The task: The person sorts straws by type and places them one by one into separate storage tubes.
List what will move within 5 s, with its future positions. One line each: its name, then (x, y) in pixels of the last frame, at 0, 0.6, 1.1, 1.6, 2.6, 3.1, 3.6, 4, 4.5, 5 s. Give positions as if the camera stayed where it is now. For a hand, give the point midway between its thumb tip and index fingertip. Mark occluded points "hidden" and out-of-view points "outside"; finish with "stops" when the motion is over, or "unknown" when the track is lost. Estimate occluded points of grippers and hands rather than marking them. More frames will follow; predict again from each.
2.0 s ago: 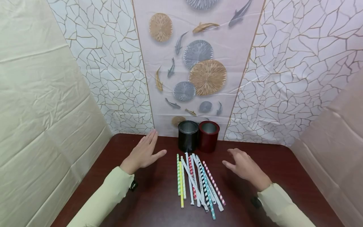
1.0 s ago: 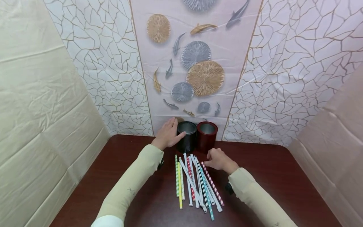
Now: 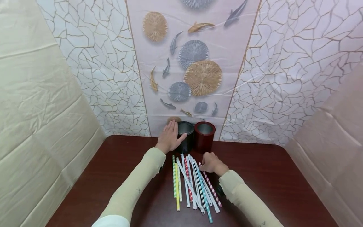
pink and white striped straw: (210, 184) (210, 183) (209, 178) (209, 162) (197, 115) (188, 110) (189, 114) (187, 120) (180, 127) (180, 127)
right hand: (207, 166) (206, 166) (205, 161) (205, 143) (199, 99) (193, 96) (194, 100) (191, 101) (198, 104) (205, 116)

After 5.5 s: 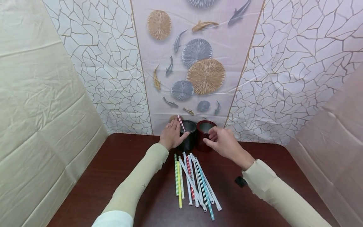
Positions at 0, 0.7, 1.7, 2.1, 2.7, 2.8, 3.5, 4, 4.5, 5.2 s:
blue patterned straw: (207, 195) (207, 195) (207, 195) (208, 195) (208, 193) (209, 192) (210, 184) (210, 167) (206, 149) (194, 122)
right hand: (209, 137) (208, 161) (205, 175) (204, 176) (205, 174) (205, 174) (206, 165) (205, 149) (202, 131) (193, 103)

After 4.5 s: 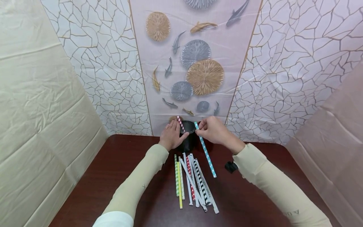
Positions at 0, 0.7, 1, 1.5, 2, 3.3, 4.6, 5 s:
blue patterned straw: (205, 149) (193, 122) (191, 110) (190, 103) (190, 113) (192, 127) stops
right hand: (201, 131) (193, 104) (192, 93) (195, 90) (196, 100) (201, 113) (202, 157) (201, 167)

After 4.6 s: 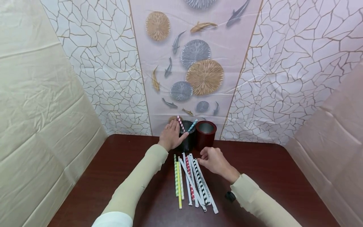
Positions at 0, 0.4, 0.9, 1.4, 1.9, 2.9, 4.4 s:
black and white striped straw: (200, 181) (200, 181) (202, 182) (203, 181) (204, 176) (202, 139) (187, 119)
right hand: (202, 157) (201, 167) (201, 169) (201, 169) (202, 163) (202, 126) (193, 103)

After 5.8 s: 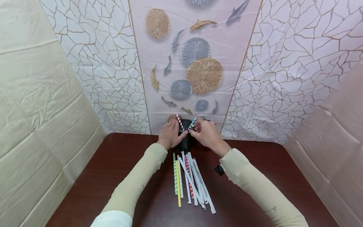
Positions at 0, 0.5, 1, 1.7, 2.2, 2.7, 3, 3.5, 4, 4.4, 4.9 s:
red straw with white dots: (189, 176) (189, 176) (189, 176) (189, 175) (191, 174) (192, 170) (194, 164) (199, 155) (200, 139) (196, 118) (190, 104)
right hand: (195, 128) (193, 145) (192, 160) (191, 164) (191, 162) (194, 158) (197, 154) (201, 144) (203, 128) (200, 109) (195, 97)

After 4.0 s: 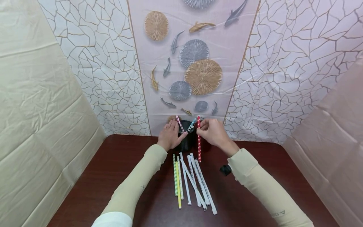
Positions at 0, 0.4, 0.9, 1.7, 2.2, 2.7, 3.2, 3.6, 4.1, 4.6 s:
red straw with white dots: (199, 139) (196, 119) (189, 105) (187, 122) (191, 129) stops
right hand: (202, 128) (199, 110) (194, 98) (191, 107) (195, 108) (193, 116) (189, 134) (186, 147) (182, 162) (183, 170)

